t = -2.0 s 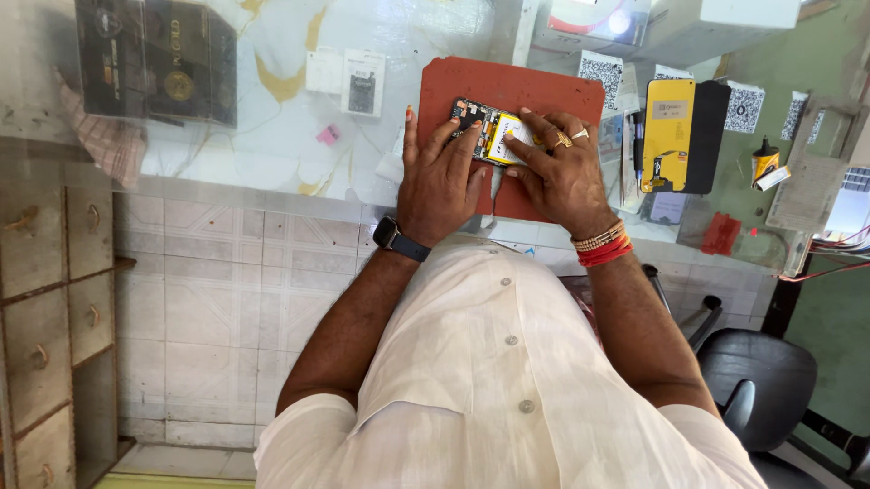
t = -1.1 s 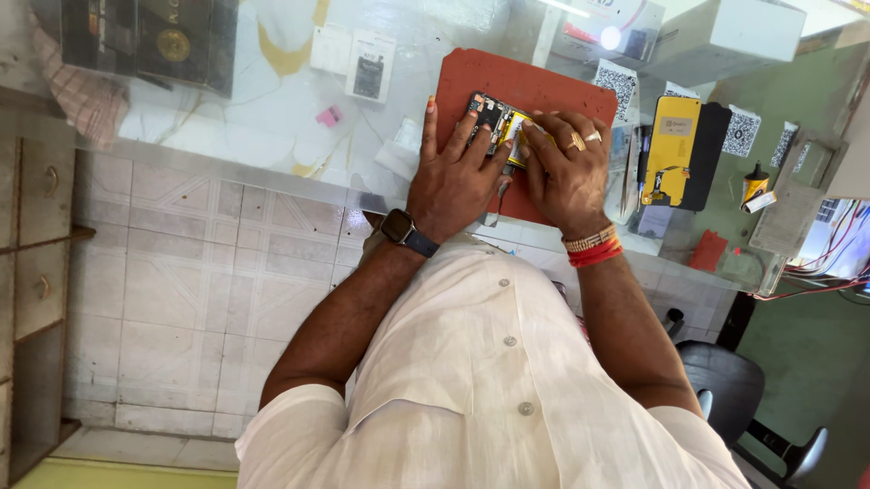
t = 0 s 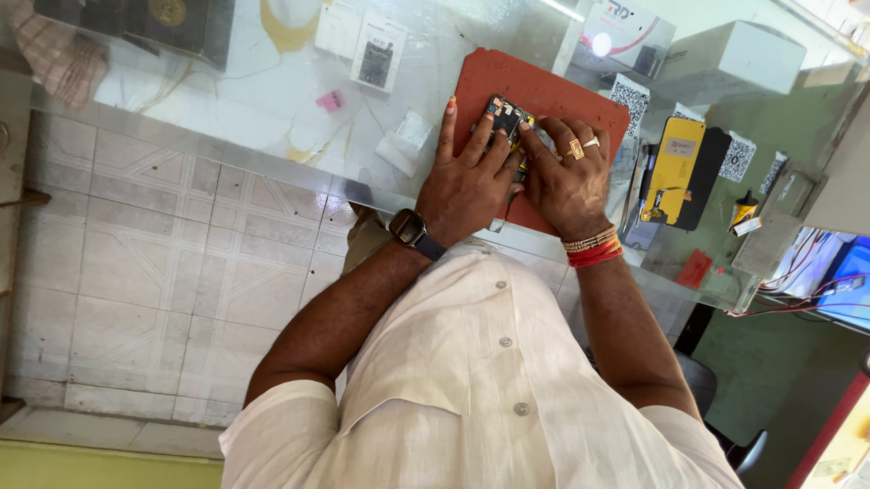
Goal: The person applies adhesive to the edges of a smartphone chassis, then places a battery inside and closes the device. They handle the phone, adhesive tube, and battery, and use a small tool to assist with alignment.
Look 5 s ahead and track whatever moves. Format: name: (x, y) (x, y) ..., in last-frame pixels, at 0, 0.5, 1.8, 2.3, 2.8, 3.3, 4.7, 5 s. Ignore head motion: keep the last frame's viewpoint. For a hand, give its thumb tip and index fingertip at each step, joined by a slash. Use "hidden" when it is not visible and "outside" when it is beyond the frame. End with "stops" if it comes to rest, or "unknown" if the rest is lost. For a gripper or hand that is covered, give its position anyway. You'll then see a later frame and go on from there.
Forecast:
left hand: (515, 187)/(516, 147) (513, 183)/(511, 141) (511, 175)/(511, 136) (513, 178)/(512, 138) (508, 195)/(508, 146) (505, 206)/(506, 162) (562, 212)/(548, 179) (563, 211)/(548, 178)
right hand: (532, 153)/(524, 124) (526, 145)/(520, 114) (527, 129)/(517, 103) (523, 137)/(516, 109) (551, 201)/(552, 191) (603, 289)/(598, 296) (684, 217)/(720, 207) (669, 231)/(694, 213)

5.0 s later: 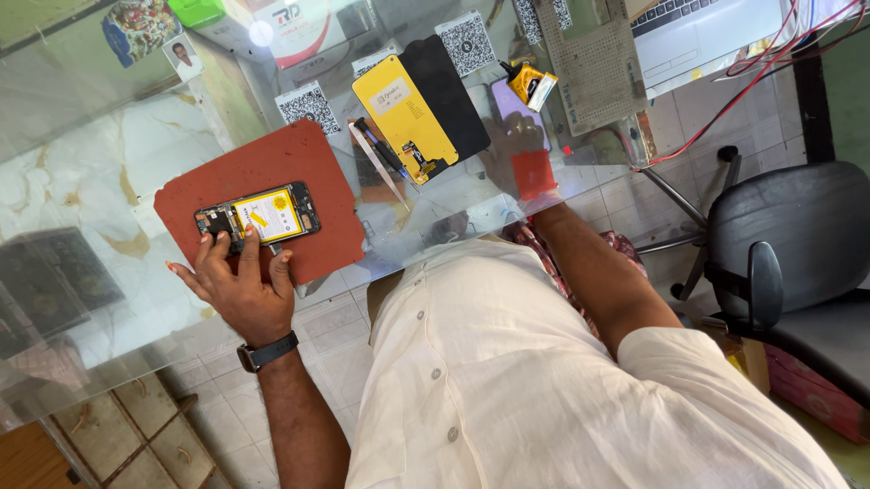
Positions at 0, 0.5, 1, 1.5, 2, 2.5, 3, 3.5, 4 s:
purple phone with label: (518, 111) (518, 111) (518, 111) (518, 111) (524, 108) (525, 149) (546, 313) (498, 202) (492, 136)
left hand: (291, 248)/(258, 232) (294, 247)/(259, 233) (295, 245)/(261, 231) (296, 244)/(260, 230) (296, 245)/(261, 229) (287, 250)/(252, 232) (259, 276)/(211, 248) (247, 288)/(201, 257) (265, 277)/(222, 249)
right hand: (475, 142)/(482, 103) (477, 169)/(495, 161) (484, 140)/(502, 106) (490, 138)/(512, 107) (485, 132)/(500, 92) (488, 180)/(500, 141) (489, 351)/(547, 323) (442, 262)/(480, 230) (465, 188)/(490, 131)

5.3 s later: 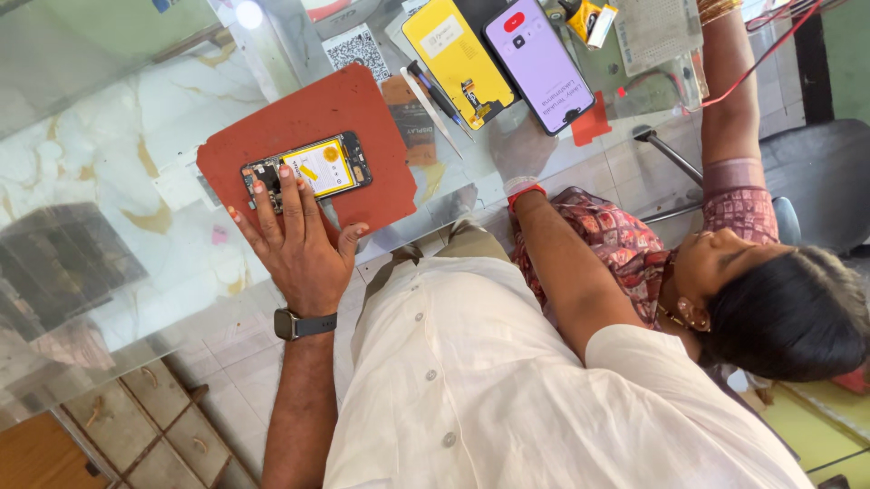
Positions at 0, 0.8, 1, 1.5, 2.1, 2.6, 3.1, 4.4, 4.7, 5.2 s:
black phone midframe: hidden hidden hidden hidden (474, 296) (274, 286) (116, 277) (98, 286) stops
phone back cover with handwritten label: hidden hidden hidden (466, 162) (436, 307) (78, 388) outside outside outside outside
left hand: (369, 221)/(298, 184) (361, 226)/(292, 187) (359, 228)/(291, 186) (349, 233)/(284, 192) (321, 241)/(271, 201) (175, 303)/(142, 246) outside/(30, 338) (79, 334)/(9, 325) (116, 315)/(25, 283) (142, 298)/(34, 259)
right hand: (487, 105)/(527, 87) (474, 104)/(524, 85) (474, 117)/(525, 102) (476, 163)/(511, 149) (463, 320)/(507, 292) (293, 318)/(297, 266) (153, 302)/(130, 252) (129, 164)/(63, 125) (131, 185)/(103, 163) (129, 298)/(120, 284)

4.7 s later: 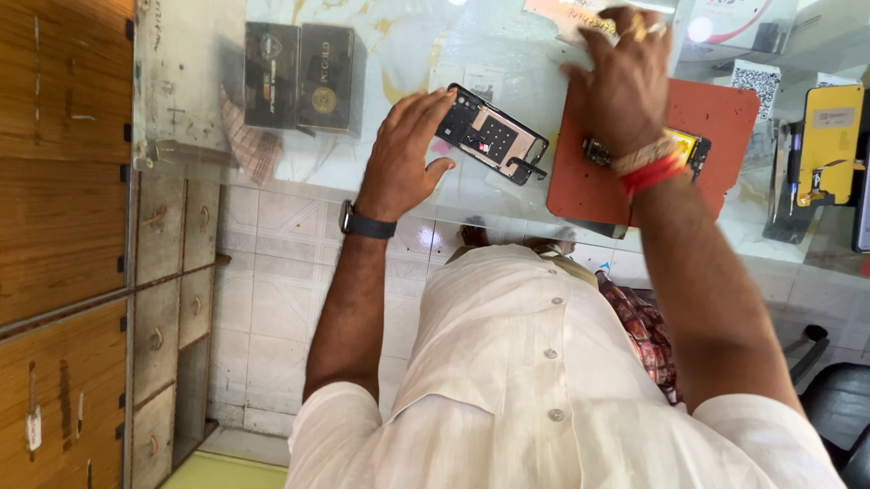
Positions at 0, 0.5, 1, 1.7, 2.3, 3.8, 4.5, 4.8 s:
black phone midframe: (489, 134) (484, 133) (468, 142) (477, 150) (471, 142) (472, 119) (450, 96) (404, 80)
small black plastic bracket: (527, 168) (527, 168) (527, 168) (527, 168) (517, 145) (520, 141) (508, 153) (507, 133)
left hand: (452, 164)/(452, 93) (469, 165)/(469, 79) (461, 177)/(455, 93) (458, 184)/(452, 103) (454, 185)/(437, 106) (432, 142)/(439, 126) (411, 132)/(417, 114) (397, 131)/(389, 118)
right hand: (568, 76)/(577, 46) (483, 159)/(490, 144) (482, 162)/(487, 157) (534, 108)/(540, 104) (525, 146)/(530, 135) (536, 145)/(530, 140) (525, 156)/(521, 153) (520, 146)/(521, 140)

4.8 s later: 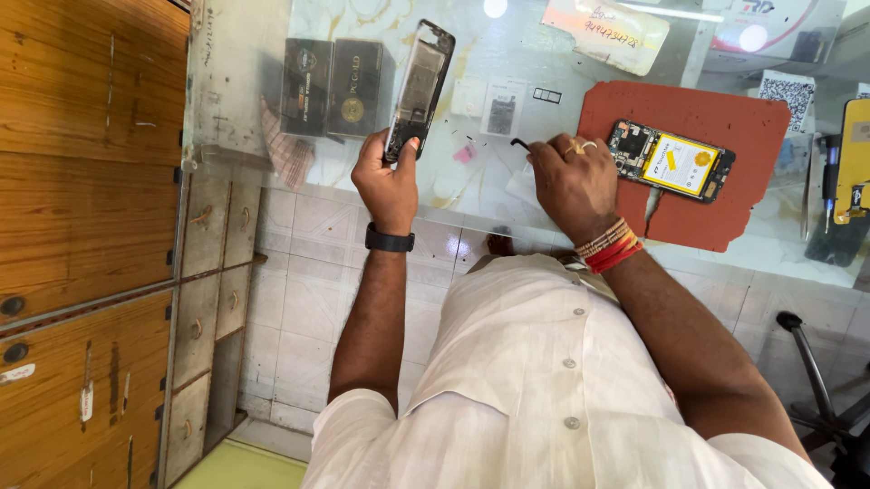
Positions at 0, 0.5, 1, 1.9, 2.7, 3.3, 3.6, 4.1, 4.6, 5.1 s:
black phone midframe: (419, 92) (495, 132) (697, 239) (754, 235) (824, 194) (713, 243) (718, 239) (734, 229) (712, 238) (717, 204)
small black plastic bracket: (523, 144) (561, 144) stops
left hand: (413, 140)/(405, 128) (482, 184)/(477, 168) (646, 229)/(659, 198) (617, 211)/(621, 175) (624, 229)/(650, 200) (623, 196)/(624, 179) (618, 197)/(635, 176) (670, 236)/(722, 153) (657, 265)/(689, 181) (655, 234)/(682, 160)
right hand: (531, 157)/(532, 151) (586, 171)/(591, 166) (778, 243)/(772, 225) (824, 238)/(820, 229) (855, 229)/outside (779, 247)/(783, 241) (770, 254)/(777, 249) (790, 251)/(773, 244) (777, 249)/(759, 251) (780, 248)/(839, 181)

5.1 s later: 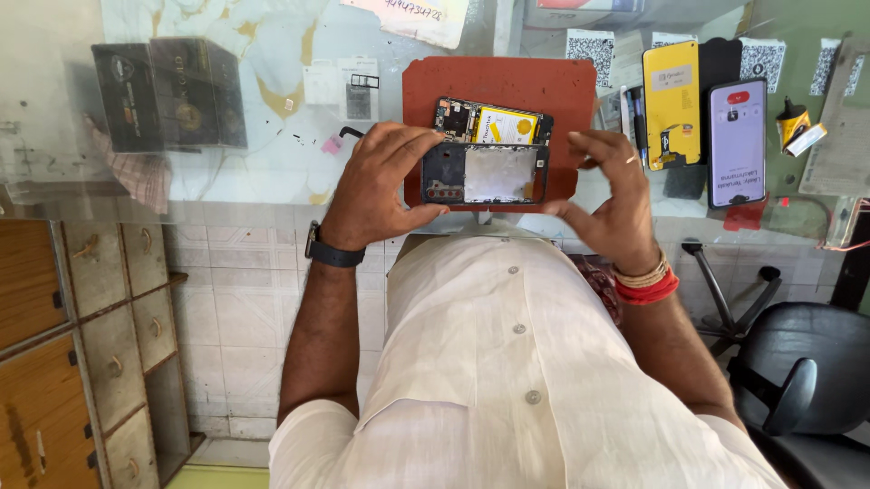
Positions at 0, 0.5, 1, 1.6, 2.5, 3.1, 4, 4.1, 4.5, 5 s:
black phone midframe: (485, 174) (488, 168) (505, 126) (489, 117) (488, 128) (498, 129) (507, 130) (500, 128) (494, 129) (493, 123)
left hand: (443, 210)/(440, 137) (444, 196)/(449, 121) (378, 156)/(333, 97) (381, 172)/(346, 118) (441, 142)/(450, 77) (459, 130)/(471, 98) (505, 134)/(507, 109) (512, 130)/(515, 115) (531, 132)/(547, 108) (538, 132)/(546, 110)
right hand: (540, 208)/(571, 138) (518, 212)/(544, 141) (528, 169)/(548, 112) (515, 160)/(514, 123) (521, 168)/(509, 133) (541, 163)/(542, 142) (543, 169)/(545, 164) (542, 169)/(544, 164) (537, 168)/(560, 116) (541, 165)/(569, 106)

